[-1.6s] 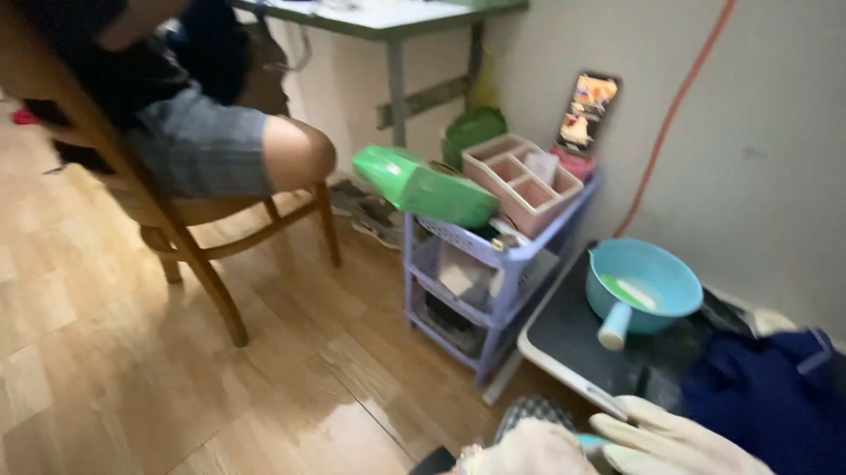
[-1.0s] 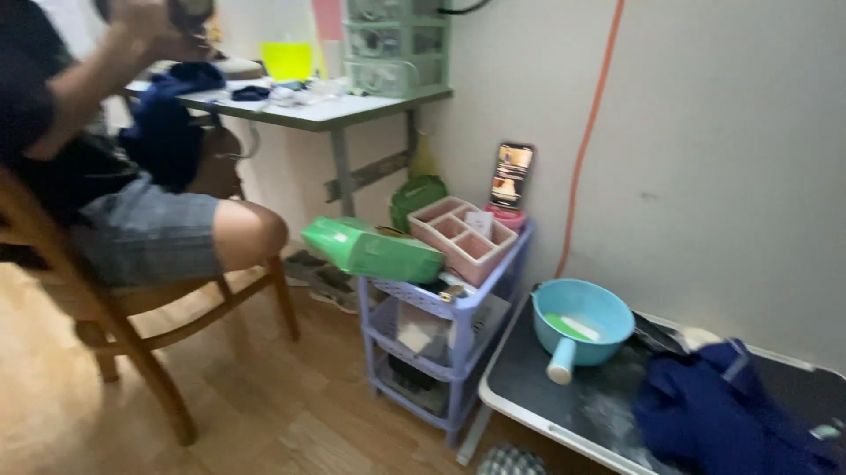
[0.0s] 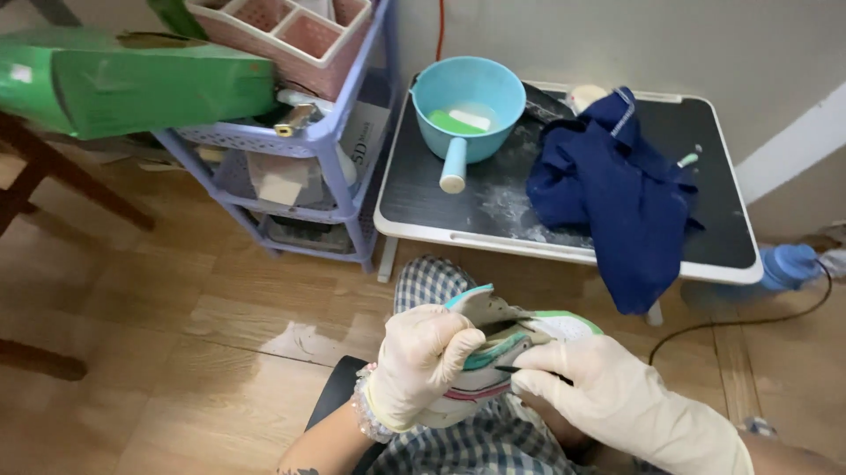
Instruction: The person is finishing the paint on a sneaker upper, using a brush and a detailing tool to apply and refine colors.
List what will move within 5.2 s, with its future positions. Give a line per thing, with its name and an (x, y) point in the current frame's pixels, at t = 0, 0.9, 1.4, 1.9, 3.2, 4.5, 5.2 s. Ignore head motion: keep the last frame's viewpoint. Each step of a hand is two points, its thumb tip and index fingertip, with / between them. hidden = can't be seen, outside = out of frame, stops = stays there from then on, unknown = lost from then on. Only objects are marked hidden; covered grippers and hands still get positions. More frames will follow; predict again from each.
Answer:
black tweezers: (535, 373) (539, 399) hidden hidden (553, 390) (519, 399) (533, 388)
left hand: (475, 330)/(462, 346) (453, 346)/(448, 365) (451, 356)/(453, 367) (449, 359)/(450, 371) (449, 354)/(445, 366) (459, 358)/(450, 372) (458, 360)/(455, 372)
right hand: (518, 379)/(509, 372) (529, 404)/(521, 399) (544, 396)/(535, 389) (544, 396)/(510, 373) (546, 404)/(529, 373) (545, 389)/(535, 401) (530, 397)/(518, 380)

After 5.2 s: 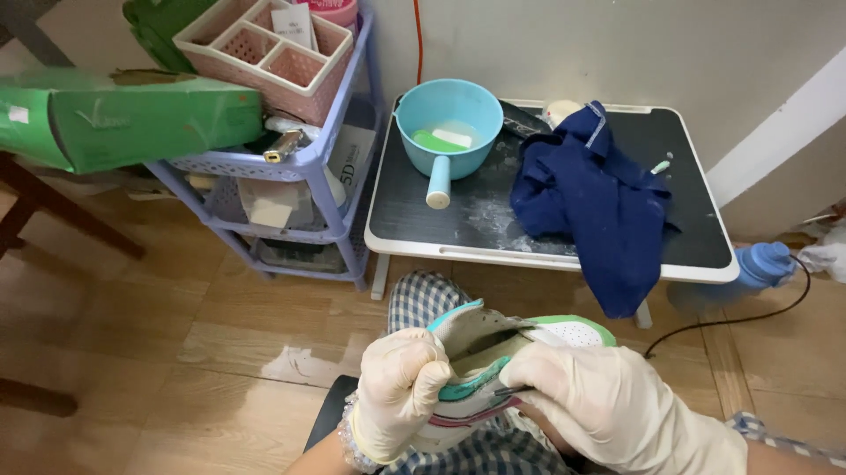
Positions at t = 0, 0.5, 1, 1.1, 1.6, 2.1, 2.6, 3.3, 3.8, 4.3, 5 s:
white, green and teal sneaker: (497, 364) (494, 370) (491, 346) (491, 345) (491, 351) (493, 353) (491, 352) (497, 343) (578, 230) (614, 185) (607, 180)
black tweezers: (518, 391) (539, 389) (525, 374) hidden hidden hidden hidden (582, 371) (680, 224) (669, 195) (587, 165)
left hand: (443, 367)/(443, 380) (439, 367)/(439, 377) (424, 354)/(434, 370) (427, 355)/(435, 369) (430, 361)/(428, 374) (433, 361)/(432, 373) (433, 359)/(429, 373) (441, 322)/(447, 350) (509, 182)/(518, 220) (558, 130)/(554, 161) (558, 198)/(531, 170)
right hand: (515, 400)/(503, 384) (532, 404)/(514, 365) (546, 386)/(512, 359) (543, 389)/(504, 362) (558, 373)/(511, 358) (550, 431)/(497, 408) (548, 388)/(512, 360) (552, 325)/(533, 311) (657, 226)/(655, 189) (644, 197)/(642, 174) (583, 170)/(571, 155)

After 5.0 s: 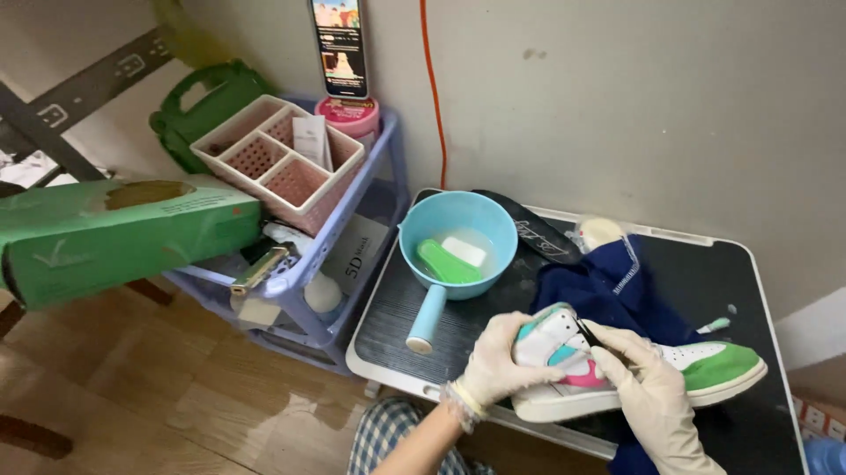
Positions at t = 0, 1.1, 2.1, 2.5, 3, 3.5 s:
white, green and teal sneaker: (627, 369) (641, 418) (637, 390) (638, 395) stops
black tweezers: (601, 346) (644, 403) (666, 408) (638, 422) (651, 448) (621, 430)
left hand: (559, 381)/(537, 326) (600, 465)/(569, 395) (567, 392)/(544, 317) (560, 401)/(540, 325) (563, 402)/(541, 326) (566, 414)/(546, 336)
right hand: (595, 353)/(584, 326) (653, 419)/(641, 384) (668, 426)/(645, 395) (650, 442)/(631, 399) (637, 456)/(628, 412) (629, 446)/(621, 409)

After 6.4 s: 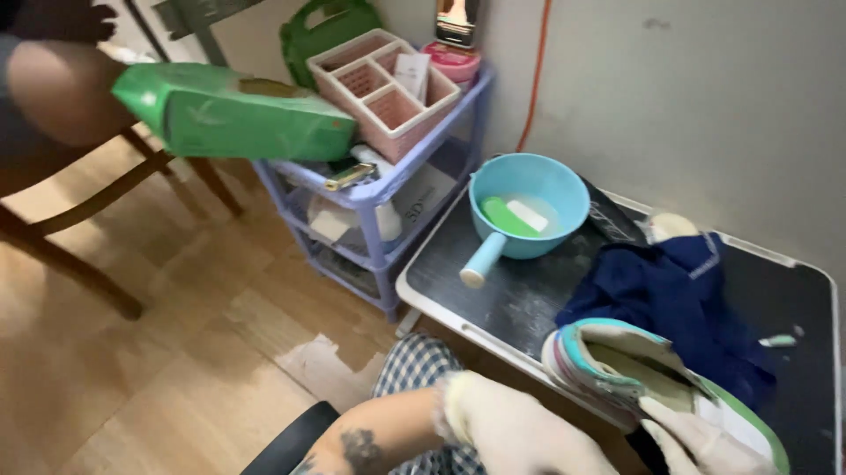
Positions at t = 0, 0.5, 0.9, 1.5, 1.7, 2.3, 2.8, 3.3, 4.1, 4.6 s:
black tweezers: (645, 446) (649, 446) (617, 441) (615, 439) (621, 437) (607, 433) (604, 427) (605, 435) (619, 439) (610, 438)
left hand: outside (550, 414)/(559, 415) (572, 429)/(580, 415) (582, 440)/(587, 434) (591, 443)/(589, 435) (593, 418)/(595, 431) (593, 418)/(587, 427) (591, 417)/(591, 426) (570, 406)/(591, 427) (561, 422)/(582, 426)
right hand: (662, 446)/(658, 425) (644, 449)/(639, 425) (633, 460)/(627, 429) (663, 466)/(630, 425) (671, 459)/(634, 421) (680, 470)/(627, 425) (664, 463)/(617, 427) (622, 458)/(627, 422) (639, 455)/(634, 435) (651, 464)/(626, 438)

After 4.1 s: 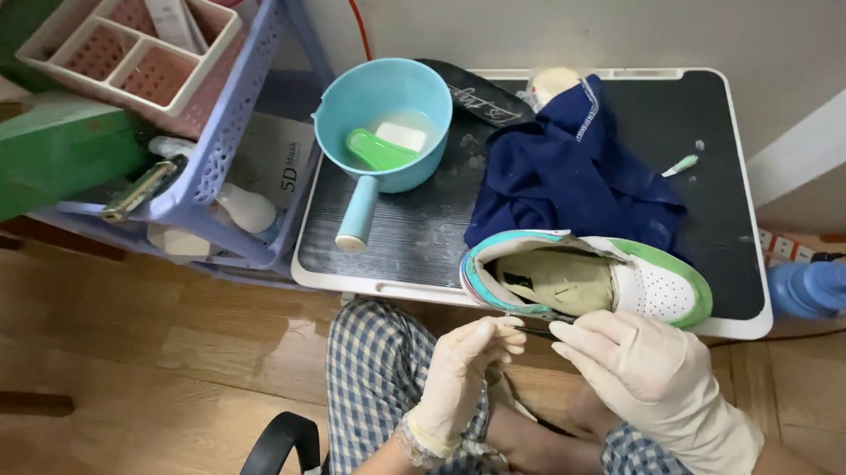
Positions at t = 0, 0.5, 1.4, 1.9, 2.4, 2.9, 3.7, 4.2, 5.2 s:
black tweezers: (545, 334) (538, 335) (548, 342) (552, 344) (559, 345) (562, 350) (546, 345) (541, 340) (550, 329)
left hand: (492, 323)/(520, 330) (491, 339)/(515, 331) (520, 342)/(523, 330) (537, 333)/(535, 351) (535, 334)/(536, 342) (535, 342)/(539, 347) (539, 344)/(546, 352) (546, 338)/(536, 365) (546, 336)/(552, 318)
right hand: (566, 341)/(557, 324) (580, 343)/(552, 329) (563, 364)/(556, 350) (576, 381)/(559, 348) (568, 354)/(572, 314) (569, 362)/(559, 338) (570, 356)/(555, 337) (582, 356)/(554, 335) (574, 343)/(576, 352)

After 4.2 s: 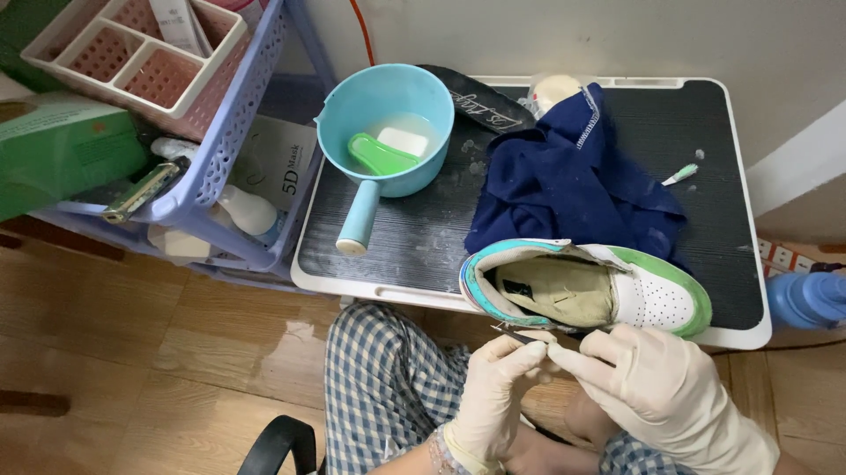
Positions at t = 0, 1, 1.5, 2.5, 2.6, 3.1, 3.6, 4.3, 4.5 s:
black tweezers: (539, 344) (548, 334) (563, 332) (568, 331) (570, 330) (561, 341) (576, 348) (562, 335) (563, 337)
left hand: (544, 343)/(534, 370) (544, 340)/(550, 323) (545, 336)/(553, 343) (554, 333)/(557, 340) (555, 334)/(549, 339) (553, 336)/(554, 355) (555, 342)/(557, 349) (557, 336)/(566, 349) (557, 329)/(562, 347)
right hand: (579, 361)/(552, 340) (572, 348)/(574, 357) (570, 350)/(568, 339) (572, 345)/(575, 327) (576, 345)/(572, 320) (579, 360)/(568, 328) (582, 359)/(578, 333) (623, 343)/(577, 320) (619, 345)/(577, 320)

